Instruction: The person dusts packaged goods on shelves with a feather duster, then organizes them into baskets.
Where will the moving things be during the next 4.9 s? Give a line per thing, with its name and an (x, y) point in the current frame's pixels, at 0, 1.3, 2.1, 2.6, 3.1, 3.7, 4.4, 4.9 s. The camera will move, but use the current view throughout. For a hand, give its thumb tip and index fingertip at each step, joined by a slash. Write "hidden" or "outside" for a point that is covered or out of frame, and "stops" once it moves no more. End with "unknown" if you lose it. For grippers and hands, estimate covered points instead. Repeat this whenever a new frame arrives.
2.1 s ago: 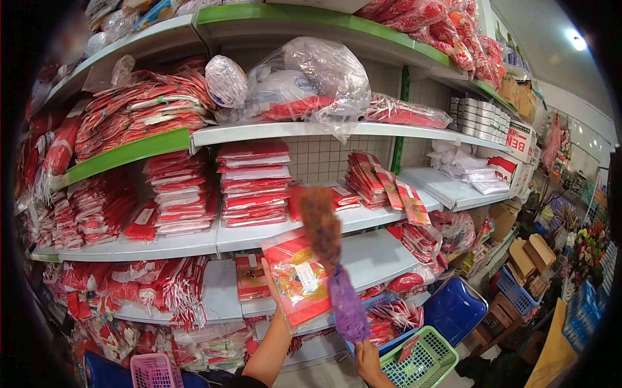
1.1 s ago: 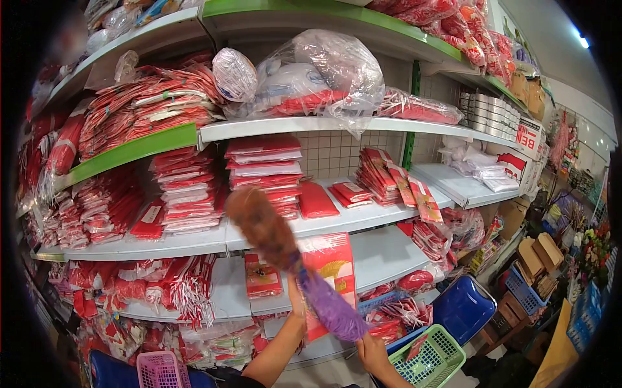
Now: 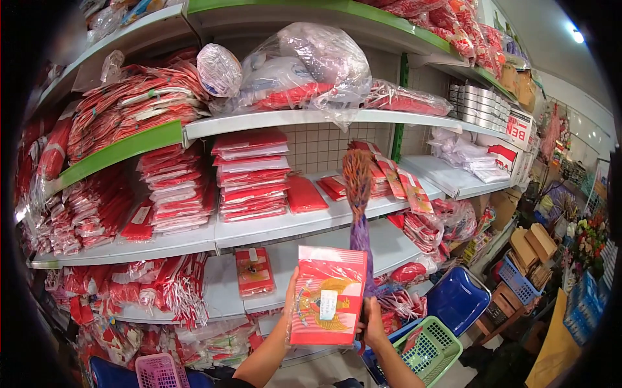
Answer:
brown and purple feather duster: (359, 221) (316, 255) (284, 301) (327, 228) (327, 195) stops
red packet with gold eagle emblem: (328, 296) (313, 293) (300, 275) (291, 287) (299, 280) (291, 307) (254, 274) (255, 281)
left hand: (302, 269)/(324, 269) (284, 279)/(310, 274) (269, 266)/(295, 258) (262, 271)/(294, 264) (273, 261)/(302, 257) (272, 288)/(278, 287) (239, 273)/(236, 266) (243, 279)/(236, 268)
right hand: (366, 300)/(355, 308) (346, 334)/(352, 336) (348, 350)/(353, 348) (353, 298)/(360, 298) (345, 210)/(339, 217) (293, 310)/(294, 292) (264, 263)/(265, 255) (267, 271)/(266, 261)

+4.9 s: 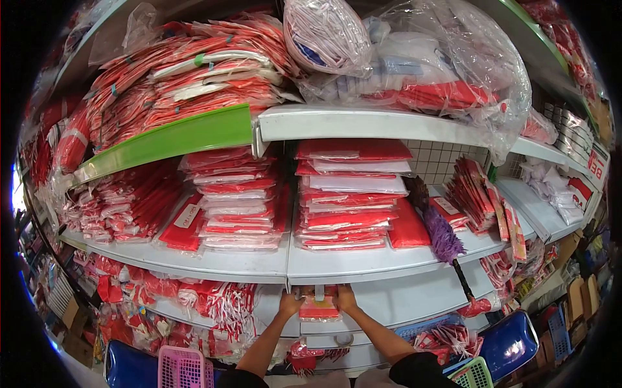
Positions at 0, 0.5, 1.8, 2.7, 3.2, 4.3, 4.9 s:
red packet with gold eagle emblem: hidden hidden (441, 352) (431, 361) (433, 358) (515, 325) (451, 316)
left hand: (305, 298)/(299, 284) (322, 335)/(316, 318) (446, 358)/(447, 351) (435, 362)/(432, 354) (430, 364)/(426, 359) (511, 295)/(523, 305) (424, 286)/(461, 277)
right hand: (335, 294)/(336, 282) (366, 329)/(370, 318) (456, 358)/(451, 356) (440, 357)/(441, 353) (450, 355)/(454, 351) (532, 298)/(532, 289) (464, 270)/(453, 275)

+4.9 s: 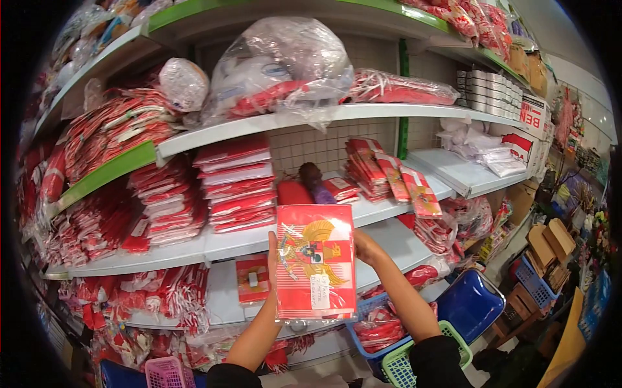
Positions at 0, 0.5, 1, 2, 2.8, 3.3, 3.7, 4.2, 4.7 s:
brown and purple feather duster: (322, 194) (334, 208) (331, 265) (375, 309) (383, 308) (449, 277) (470, 256) (424, 249) (398, 288)
red packet with gold eagle emblem: (315, 262) (279, 275) (346, 296) (372, 310) (422, 318) (421, 328) (431, 341) (416, 335) (388, 319)
left hand: (272, 234)/(308, 226) (241, 251)/(269, 241) (304, 271)/(332, 265) (341, 295)/(368, 281) (396, 294)/(418, 286) (404, 307)/(423, 302) (414, 319)/(428, 320) (413, 316)/(426, 311) (367, 301)/(393, 293)
right hand: (342, 228)/(337, 236) (342, 281)/(345, 291) (372, 341)/(378, 344) (400, 380)/(402, 380) (431, 368)/(430, 368) (445, 350)/(443, 360) (459, 332)/(451, 336) (422, 340)/(425, 339) (421, 366)/(423, 366)

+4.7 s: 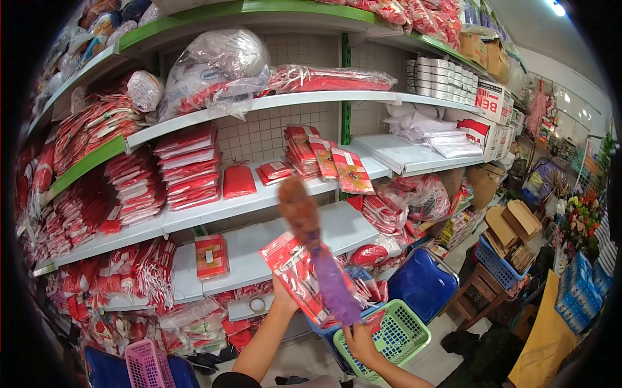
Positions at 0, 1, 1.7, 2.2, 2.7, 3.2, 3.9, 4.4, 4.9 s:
brown and purple feather duster: (320, 254) (304, 233) (280, 178) (256, 178) stops
red packet with gold eagle emblem: (299, 276) (265, 250) (240, 221) (242, 236) (253, 271) (246, 281) (213, 264) (211, 266) (211, 256)
left hand: (277, 257)/(301, 251) (238, 236)/(260, 224) (212, 201)/(232, 197) (216, 214)/(234, 211) (233, 245)/(255, 252) (223, 290)/(228, 288) (199, 267)/(193, 254) (200, 267)/(194, 255) (251, 284)/(241, 268)
right hand: (343, 330)/(347, 332) (328, 309)/(333, 312) (288, 230)/(294, 232) (276, 192)/(266, 199) (245, 269)/(251, 250) (244, 272)/(239, 265) (214, 252)/(218, 241) (210, 261)/(209, 249) (273, 283)/(272, 274)

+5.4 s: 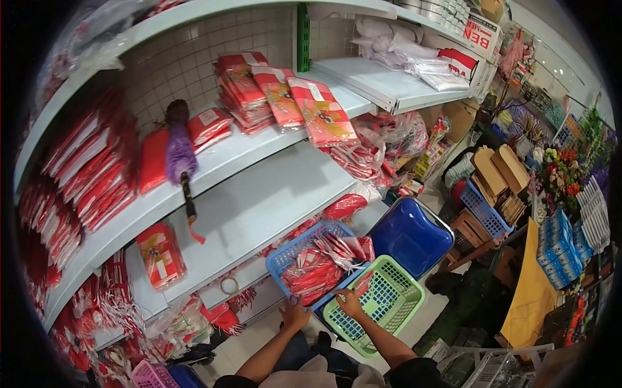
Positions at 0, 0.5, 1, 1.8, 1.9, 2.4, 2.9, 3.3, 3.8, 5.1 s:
brown and purple feather duster: (180, 150) (180, 150) (180, 150) (180, 150) (180, 150) (180, 150) (180, 150) (180, 150) (177, 149) (275, 217)
red packet with gold eagle emblem: hidden (316, 273) (321, 273) (320, 278) (320, 278) (351, 252) (343, 244) (258, 288) (147, 254) (246, 278)
left hand: (311, 309)/(299, 294) (326, 285)/(319, 267) (330, 291)/(331, 275) (330, 296)/(330, 280) (330, 296)/(331, 281) (319, 260)/(324, 254) (301, 233)/(329, 229) (202, 227)/(260, 237) (107, 254)/(116, 239) (211, 271)/(240, 254)
right hand: (338, 297)/(335, 291) (341, 277)/(337, 271) (343, 251)/(341, 244) (335, 263)/(332, 256) (337, 264)/(334, 259) (372, 241)/(370, 237) (385, 220)/(387, 202) (255, 193)/(259, 158) (178, 177)/(192, 189) (327, 311)/(333, 302)

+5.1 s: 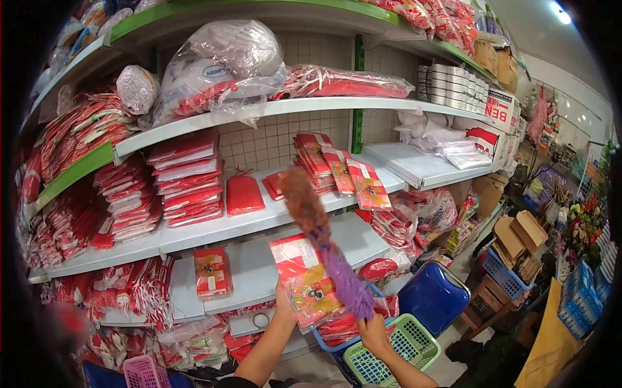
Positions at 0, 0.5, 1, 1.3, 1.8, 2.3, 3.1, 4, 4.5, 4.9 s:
brown and purple feather duster: (328, 250) (291, 279) (346, 262) (331, 280) (312, 282) (318, 278) (397, 233) (308, 285) (355, 251) (339, 286)
red packet with gold eagle emblem: (305, 278) (313, 271) (306, 269) (311, 272) (327, 269) (330, 272) (341, 290) (339, 285) (332, 291) (316, 272)
left hand: (282, 269)/(306, 261) (276, 269)/(299, 261) (281, 261)/(307, 253) (282, 267)/(308, 257) (290, 263)/(314, 260) (291, 262)/(312, 258) (311, 270)/(329, 271) (304, 275)/(323, 272) (302, 267)/(329, 260) (288, 258)/(303, 250)
right hand: (355, 320)/(359, 317) (349, 334)/(352, 330) (359, 331)/(364, 328) (360, 336)/(363, 335) (361, 333)/(361, 333) (357, 342)/(358, 340) (393, 301)/(374, 309) (353, 338)/(359, 337) (373, 323)/(374, 322) (372, 340)/(373, 339)

